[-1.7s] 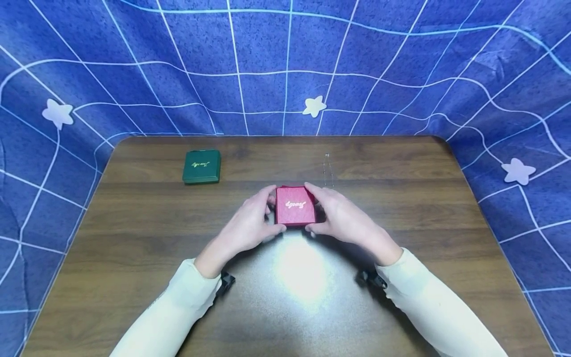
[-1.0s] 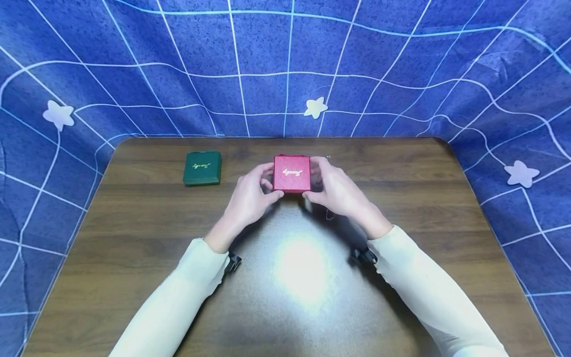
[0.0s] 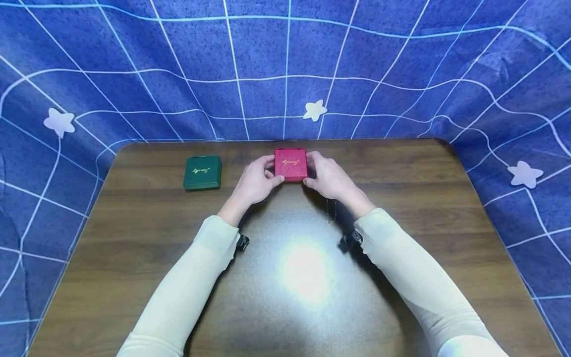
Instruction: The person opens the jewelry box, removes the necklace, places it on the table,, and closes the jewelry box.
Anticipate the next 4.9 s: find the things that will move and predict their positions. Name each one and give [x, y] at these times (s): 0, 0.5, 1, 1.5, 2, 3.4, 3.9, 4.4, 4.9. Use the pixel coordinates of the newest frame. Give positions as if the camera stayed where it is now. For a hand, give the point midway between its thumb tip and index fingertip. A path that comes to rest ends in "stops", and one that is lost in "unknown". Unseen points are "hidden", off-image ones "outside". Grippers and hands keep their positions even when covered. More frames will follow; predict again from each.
left hand: [273, 166] [273, 167] [271, 168] [268, 167] [266, 170] [219, 172] [202, 170] [197, 171] [197, 173]
right hand: [299, 168] [299, 170] [299, 170] [300, 171] [302, 175] [314, 208] unknown

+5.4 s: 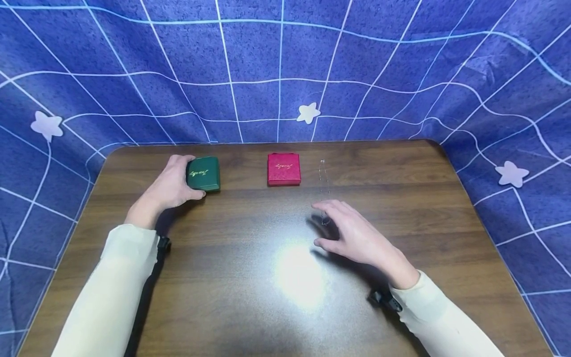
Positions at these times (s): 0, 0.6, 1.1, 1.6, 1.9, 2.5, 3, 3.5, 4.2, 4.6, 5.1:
green jewelry box lid: [203, 173] [213, 176] [229, 184] [252, 194] [268, 202] [291, 216] [302, 220] stops
green jewelry box base: [204, 178] [214, 181] [230, 189] [253, 199] [268, 206] [291, 220] [302, 224] [305, 226] [302, 225] stops
left hand: [193, 176] [202, 179] [219, 186] [241, 196] [255, 203] [277, 216] [286, 221] stops
right hand: [308, 224] [309, 220] [307, 218] [304, 215] [301, 214] [296, 217] [297, 220] [300, 222] [301, 220] [295, 221] [296, 221]

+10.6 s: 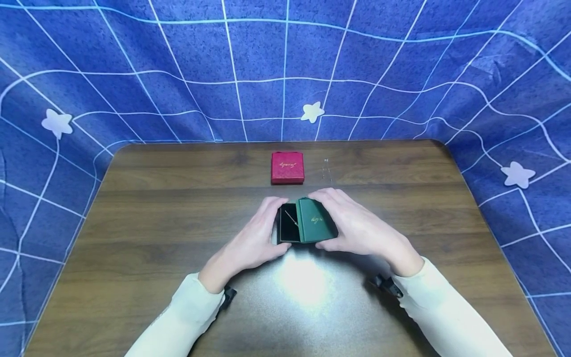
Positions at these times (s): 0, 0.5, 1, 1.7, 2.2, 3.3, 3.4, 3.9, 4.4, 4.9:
green jewelry box lid: [317, 220] [333, 219] [359, 214] [391, 212] [409, 217] [421, 221] stops
green jewelry box base: [294, 224] [295, 227] [291, 233] [290, 238] stops
black foam insert with necklace: [290, 222] [295, 225] [291, 231] [290, 237] stops
left hand: [283, 223] [281, 227] [276, 232] [276, 239] stops
right hand: [306, 221] [323, 221] [350, 215] [383, 215] [400, 219] [413, 224] [413, 224] [412, 224] [401, 215] [366, 210]

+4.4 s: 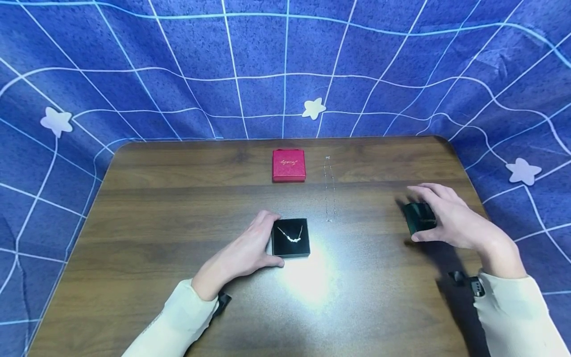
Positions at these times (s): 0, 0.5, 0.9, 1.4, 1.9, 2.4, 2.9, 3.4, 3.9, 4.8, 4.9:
right hand: [404, 214] [368, 209] [327, 221] [301, 227] stops

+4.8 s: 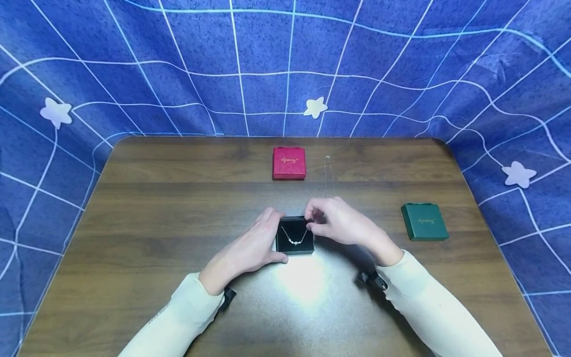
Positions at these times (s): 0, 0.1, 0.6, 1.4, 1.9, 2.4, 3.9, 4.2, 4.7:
black foam insert with necklace: [295, 234] [295, 234] [296, 231] [297, 225] [298, 220] [300, 215] [298, 211] stops
left hand: [281, 237] [280, 237] [280, 236] [281, 239] [280, 220] [279, 211] stops
right hand: [302, 224] [302, 223] [304, 221] [307, 212] [308, 207] [310, 202] [310, 195] [309, 197] [295, 218]

